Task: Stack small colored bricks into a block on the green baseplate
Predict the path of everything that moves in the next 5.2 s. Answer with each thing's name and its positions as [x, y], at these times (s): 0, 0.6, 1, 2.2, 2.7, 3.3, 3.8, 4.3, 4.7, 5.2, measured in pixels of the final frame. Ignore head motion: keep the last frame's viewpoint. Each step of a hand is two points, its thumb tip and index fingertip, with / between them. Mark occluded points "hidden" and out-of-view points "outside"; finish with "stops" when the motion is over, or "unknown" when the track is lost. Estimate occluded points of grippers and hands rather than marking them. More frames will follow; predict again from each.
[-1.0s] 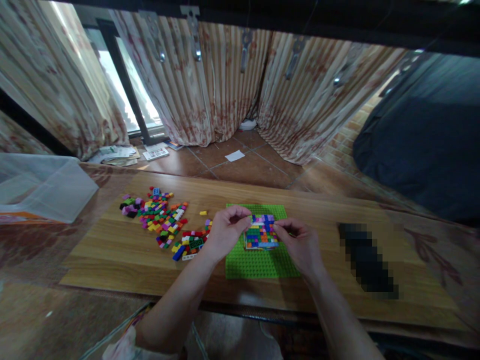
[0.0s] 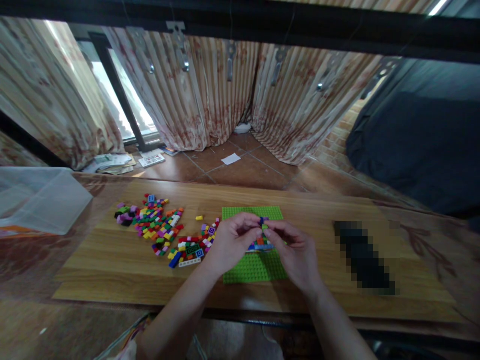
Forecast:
small yellow brick: [199, 217] [199, 217] [199, 217] [199, 217] [199, 217] [199, 218] [198, 219] [225, 216] hidden hidden
left hand: [264, 233]/[262, 225] [247, 219]/[248, 217] [247, 220]/[248, 218] [246, 222]/[248, 221] [237, 220]/[240, 218] [205, 216]/[213, 214] [197, 223]/[203, 220] [224, 220]/[228, 221] [261, 234]/[269, 235] [267, 237]/[272, 241]
right hand: [267, 231]/[265, 225] [270, 231]/[270, 231] [267, 233]/[269, 231] [268, 228]/[271, 233] [279, 220]/[273, 232] [280, 221]/[273, 228] [279, 220]/[274, 227] [285, 214]/[278, 220] [282, 216]/[275, 221] [279, 220]/[271, 223]

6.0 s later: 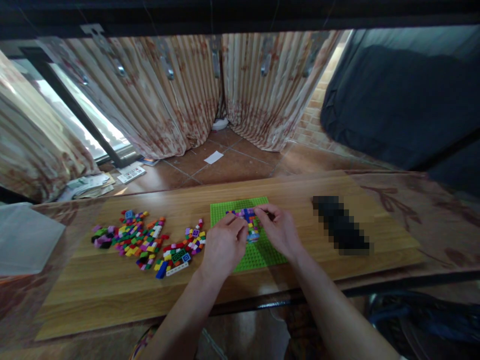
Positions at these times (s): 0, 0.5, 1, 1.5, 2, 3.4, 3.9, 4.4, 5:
small yellow brick: hidden hidden hidden hidden hidden [242, 217] [249, 216] [245, 226] [245, 229]
left hand: [245, 226]/[249, 232] [246, 228]/[249, 232] [246, 227]/[252, 232] [247, 227]/[250, 231] [249, 228]/[251, 230] [242, 222]/[247, 223] [239, 223]/[245, 224] [243, 238]/[253, 234] [243, 238]/[251, 234]
right hand: [256, 209]/[250, 213] [253, 220]/[250, 213] [252, 223]/[249, 214] [253, 222]/[249, 214] [255, 218]/[249, 214] [247, 222]/[239, 217] [255, 218]/[246, 216] [254, 228]/[245, 224] [255, 226]/[247, 223]

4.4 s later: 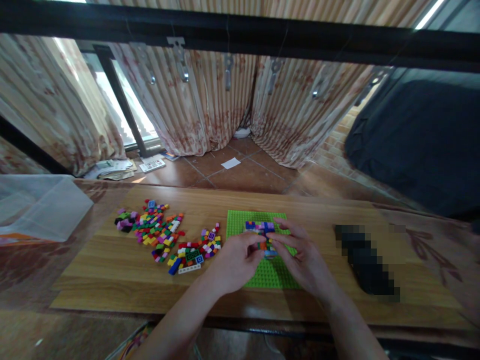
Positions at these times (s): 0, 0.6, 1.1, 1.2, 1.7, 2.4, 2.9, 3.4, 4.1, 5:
small yellow brick: [268, 240] [268, 243] hidden hidden hidden [270, 241] [272, 243] hidden hidden [258, 240]
left hand: [262, 251]/[273, 249] [262, 251]/[270, 249] [254, 246]/[264, 243] [252, 244]/[264, 241] [262, 244]/[270, 243] [275, 244]/[274, 251] [277, 244]/[274, 255] [262, 239]/[260, 246] [263, 243]/[263, 253] [262, 239]/[265, 232]
right hand: [275, 243]/[266, 237] [276, 242]/[268, 237] [271, 245]/[269, 245] [272, 245]/[270, 245] [272, 241]/[270, 241] [273, 243]/[271, 240] [275, 245]/[273, 244] [275, 242]/[273, 242] [271, 239]/[275, 239] [272, 240]/[266, 236]

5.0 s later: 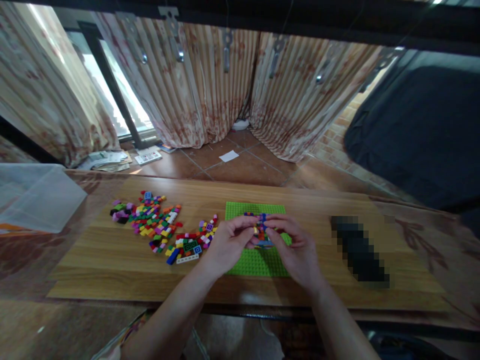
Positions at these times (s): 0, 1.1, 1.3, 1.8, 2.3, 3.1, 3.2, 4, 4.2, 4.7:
left hand: [260, 230]/[263, 223] [254, 232]/[261, 231] [258, 236]/[265, 234] [259, 238]/[267, 235] [260, 238]/[267, 236] [228, 220]/[236, 218] [212, 218]/[221, 218] [209, 221]/[211, 227] [210, 226]/[213, 228] [202, 228]/[210, 229]
right hand: [269, 230]/[264, 227] [269, 232]/[262, 231] [269, 233]/[264, 232] [269, 229]/[268, 231] [269, 229]/[269, 229] [279, 222]/[279, 223] [278, 222]/[279, 223] [278, 221]/[276, 222] stops

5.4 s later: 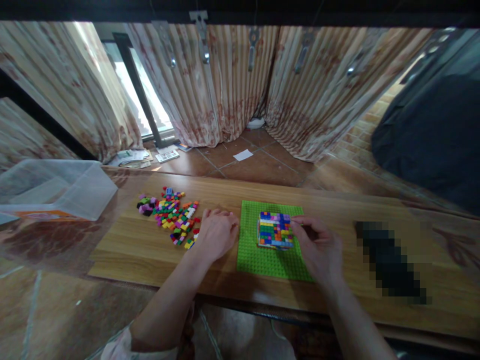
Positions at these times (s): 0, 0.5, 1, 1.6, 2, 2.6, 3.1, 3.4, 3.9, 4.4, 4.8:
tiny yellow brick: hidden hidden hidden [257, 214] [273, 220] hidden hidden hidden hidden hidden hidden
left hand: [235, 224]/[236, 231] [237, 227]/[237, 235] [238, 225]/[238, 231] [257, 215]/[255, 217] [272, 222]/[276, 221] [278, 220]/[279, 222] [277, 220]/[278, 222] [277, 220]/[278, 224] [276, 225]/[279, 222] [246, 212]/[252, 207] [213, 211]/[222, 209]
right hand: [293, 223]/[290, 224] [292, 223]/[287, 224] [293, 223]/[289, 224] [300, 219]/[294, 221] [302, 217]/[296, 219] [297, 218]/[290, 220] [287, 215]/[284, 213] [282, 216]/[281, 212] [285, 214]/[282, 211] [299, 210]/[289, 214] [297, 211]/[289, 215]

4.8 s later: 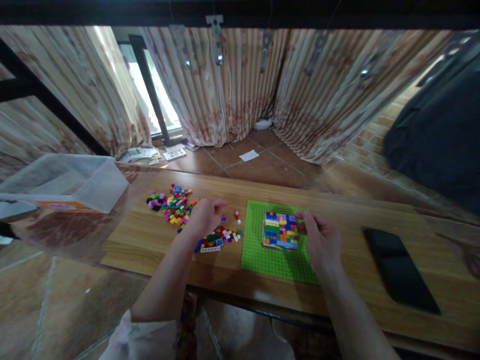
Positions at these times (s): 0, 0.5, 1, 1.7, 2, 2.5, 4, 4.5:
purple square brick: [223, 219] [223, 219] [229, 220] [240, 216] [261, 221] [272, 220] [287, 224] [286, 226]
left hand: [219, 209]/[228, 208] [221, 222]/[230, 223] [228, 223]/[232, 223] [237, 220]/[243, 221] [258, 224]/[265, 224] [267, 223]/[276, 221] [282, 220]/[283, 226] [280, 227]/[282, 229]
right hand: [304, 212]/[295, 216] [302, 213]/[293, 216] [301, 214]/[293, 216] [299, 213]/[292, 218] [301, 212]/[292, 217] [302, 211]/[293, 216] [285, 227]/[281, 220] [287, 230]/[282, 222]

